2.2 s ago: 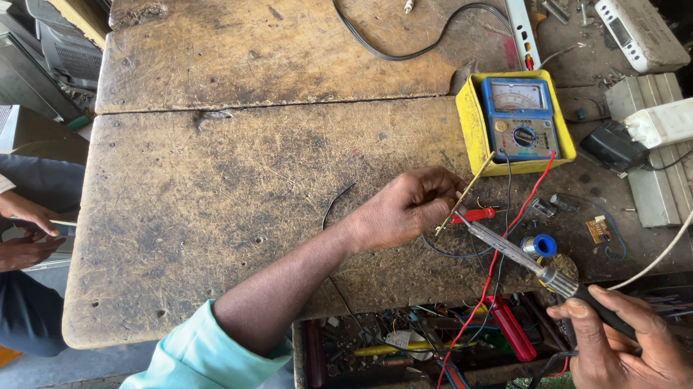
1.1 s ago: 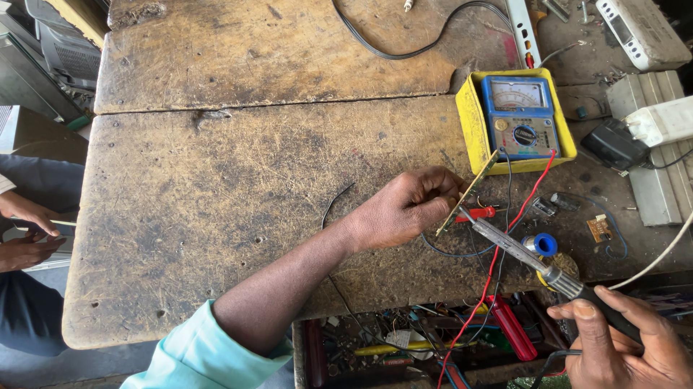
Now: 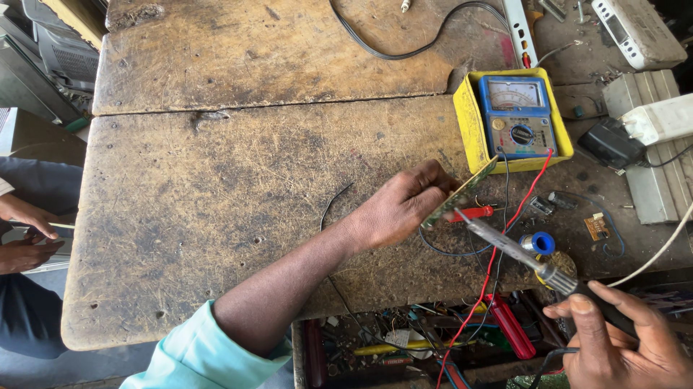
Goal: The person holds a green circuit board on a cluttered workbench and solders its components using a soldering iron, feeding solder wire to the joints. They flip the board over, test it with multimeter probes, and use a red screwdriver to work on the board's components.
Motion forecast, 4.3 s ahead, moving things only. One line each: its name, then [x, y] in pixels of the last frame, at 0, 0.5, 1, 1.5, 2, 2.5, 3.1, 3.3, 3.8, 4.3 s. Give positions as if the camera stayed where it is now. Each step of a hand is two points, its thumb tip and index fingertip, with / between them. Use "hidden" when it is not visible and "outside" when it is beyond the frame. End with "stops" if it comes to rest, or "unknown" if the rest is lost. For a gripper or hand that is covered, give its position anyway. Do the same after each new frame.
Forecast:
narrow green and brown circuit board: [460, 193] [436, 183] [430, 189] [423, 188] [423, 188] [436, 191] [468, 213] [463, 209] [474, 174] [485, 174]
soldering iron with black handle: [547, 273] [591, 282] [681, 342] [679, 369] hidden hidden [598, 177] [558, 166] [571, 183] [546, 178]
left hand: [439, 192]/[454, 191] [422, 187]/[420, 172] [439, 185]/[448, 173] [550, 225]/[569, 210] [421, 159]/[421, 148] [425, 202]/[425, 177] [436, 203]/[476, 198] [447, 203]/[489, 186] [467, 195]/[470, 179] [464, 199]/[473, 187]
right hand: [583, 304]/[603, 282] [622, 315]/[638, 312] outside outside unknown

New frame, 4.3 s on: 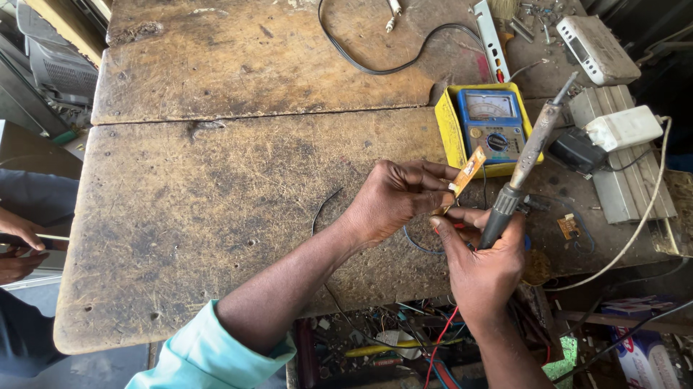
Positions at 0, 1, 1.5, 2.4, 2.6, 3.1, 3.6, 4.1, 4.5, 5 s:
narrow green and brown circuit board: [463, 179] [447, 199] [450, 206] [452, 210] [451, 212] [451, 210] [448, 212] stops
soldering iron with black handle: [516, 182] [570, 267] [535, 254] [536, 253] [534, 254] [533, 254] [530, 254] stops
left hand: [445, 202]/[453, 191] [434, 193]/[453, 188] [437, 201]/[455, 199] [441, 203]/[455, 205] [442, 204]/[450, 211] [442, 204]/[455, 207] [439, 209]/[452, 208] [439, 208]/[450, 202] [440, 206]/[434, 198] [437, 211]/[425, 195]
right hand: [439, 220]/[476, 217] [609, 290]/[618, 282] [579, 276]/[576, 271] [572, 276]/[574, 267] [571, 275]/[573, 268] [569, 276]/[571, 269] [563, 273]/[565, 267] [561, 269]/[563, 260] stops

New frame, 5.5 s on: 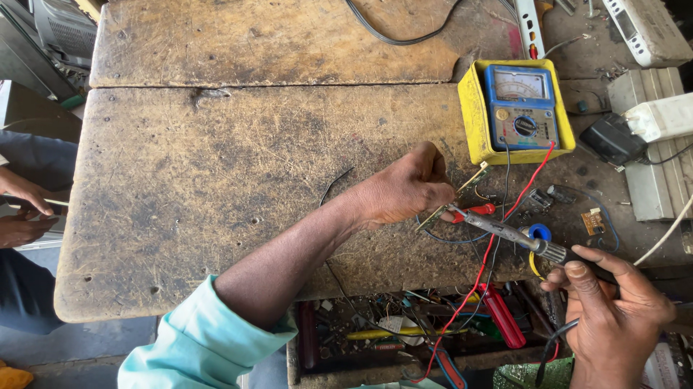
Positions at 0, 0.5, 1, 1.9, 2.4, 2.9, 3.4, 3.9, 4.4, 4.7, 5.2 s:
narrow green and brown circuit board: [453, 198] [460, 194] [465, 192] [476, 193] [474, 197] [463, 197] [450, 196] [452, 205] stops
soldering iron with black handle: [538, 247] [545, 249] [547, 251] [556, 249] [554, 245] [546, 246] [542, 249] outside outside [667, 230] [667, 230]
left hand: [453, 194]/[440, 179] [454, 188]/[449, 173] [455, 188]/[454, 175] [460, 195]/[464, 191] [459, 197]/[467, 191] [451, 198]/[456, 192] [439, 190]/[439, 192] [434, 180]/[435, 179] [441, 184]/[463, 177] [455, 199]/[474, 181] [463, 216]/[477, 186]
right hand: [573, 265]/[576, 256] [583, 267]/[581, 263] [585, 270]/[583, 265] [587, 267]/[584, 260] [584, 263]/[583, 256] [577, 263]/[576, 255] [576, 267]/[575, 259] outside [686, 275]/outside [661, 267]/[679, 260] [480, 224]/[492, 199]

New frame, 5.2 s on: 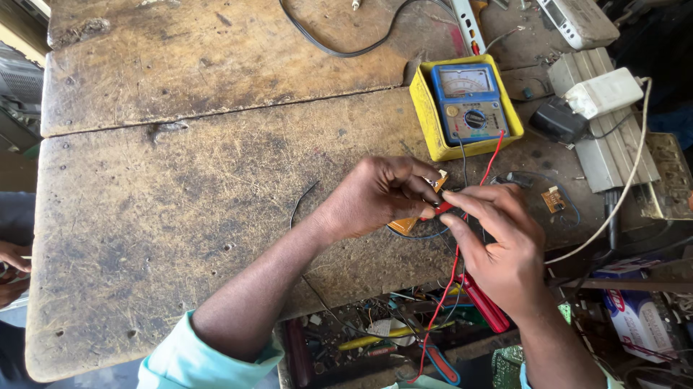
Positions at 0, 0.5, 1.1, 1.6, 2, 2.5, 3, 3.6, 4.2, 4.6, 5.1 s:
narrow green and brown circuit board: [418, 203] [418, 203] [418, 203] [418, 203] [418, 203] [418, 203] [418, 203] [421, 198] [414, 187] [432, 175] [446, 196]
tiny metal electronic component: [440, 196] [455, 213] [587, 201] [541, 202] [508, 202] [495, 195] [543, 193] [585, 244] hidden hidden hidden
left hand: [430, 212]/[439, 182] [430, 215]/[438, 181] [420, 207]/[426, 181] [416, 206]/[420, 182] [416, 207]/[418, 186] [417, 206]/[417, 187] [416, 204]/[413, 192] [424, 234]/[418, 185] [408, 209]/[412, 176] [410, 179]/[423, 160] [425, 183]/[432, 168]
right hand: [445, 218]/[451, 193] [454, 220]/[460, 209] [585, 204]/[595, 194] [532, 204]/[540, 194] [510, 204]/[516, 192] [510, 206]/[500, 193] [557, 197]/[554, 184] [601, 251]/[594, 245] [527, 298]/[523, 284] [540, 259]/[547, 239] [481, 199]/[485, 180]

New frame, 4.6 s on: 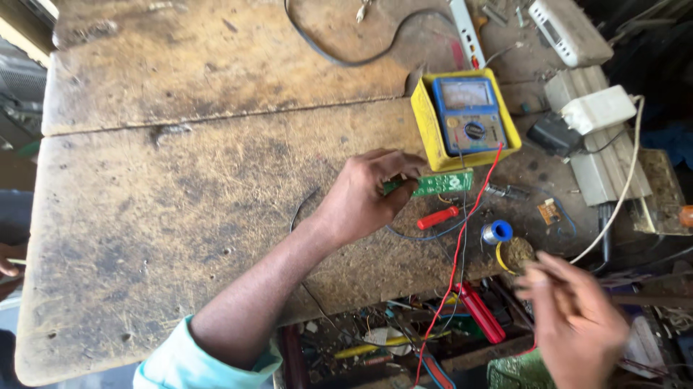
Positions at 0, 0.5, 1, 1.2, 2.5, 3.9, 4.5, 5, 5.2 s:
narrow green and brown circuit board: [432, 184] [445, 205] [449, 207] [454, 203] [366, 228] [363, 234] [367, 233] [373, 224] [374, 227]
small red screwdriver: [437, 218] [437, 218] [437, 218] [437, 218] [437, 218] [584, 269] [562, 267] stops
left hand: [410, 188]/[423, 169] [425, 192]/[432, 178] [422, 189]/[427, 173] [419, 187]/[423, 156] [367, 201]/[373, 168] [348, 218]/[377, 188] [349, 209]/[377, 188] [361, 210]/[391, 200] [362, 208]/[387, 196]
right hand: [536, 270]/[542, 250] [479, 209]/[484, 190] [483, 213]/[489, 196] [477, 218]/[485, 207] [423, 278]/[405, 263] [561, 265]/[583, 260] [547, 264]/[571, 260] stops

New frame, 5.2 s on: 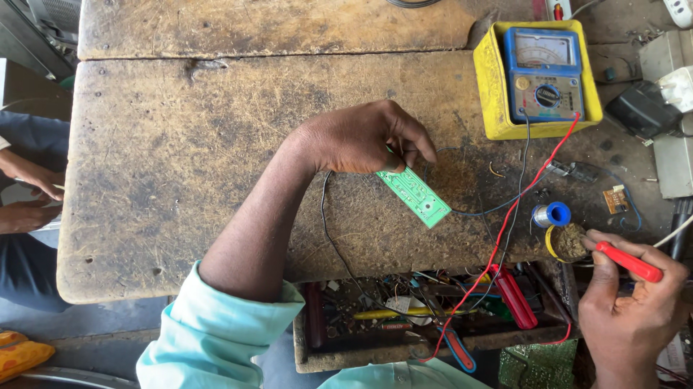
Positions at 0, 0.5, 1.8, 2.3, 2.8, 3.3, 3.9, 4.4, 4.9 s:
narrow green and brown circuit board: [413, 191] [420, 187] [420, 216] stops
small red screwdriver: [623, 258] [608, 281] [460, 261] [449, 256] [460, 257] [549, 265] [635, 266] [627, 264] [641, 271]
left hand: [402, 170]/[432, 160] [404, 181]/[420, 171] [400, 216]/[459, 177] [396, 209]/[451, 175] [398, 207]/[453, 174] [393, 207]/[454, 176] [401, 212]/[453, 175] [397, 211]/[450, 175] [393, 208]/[451, 179]
right hand: [603, 250]/[633, 248] [581, 269]/[605, 275] [457, 265]/[468, 255] [444, 265]/[455, 253] [463, 259]/[472, 247] [561, 279]/[567, 268] [617, 260]/[661, 267] [606, 258]/[652, 254] [630, 266]/[671, 272]

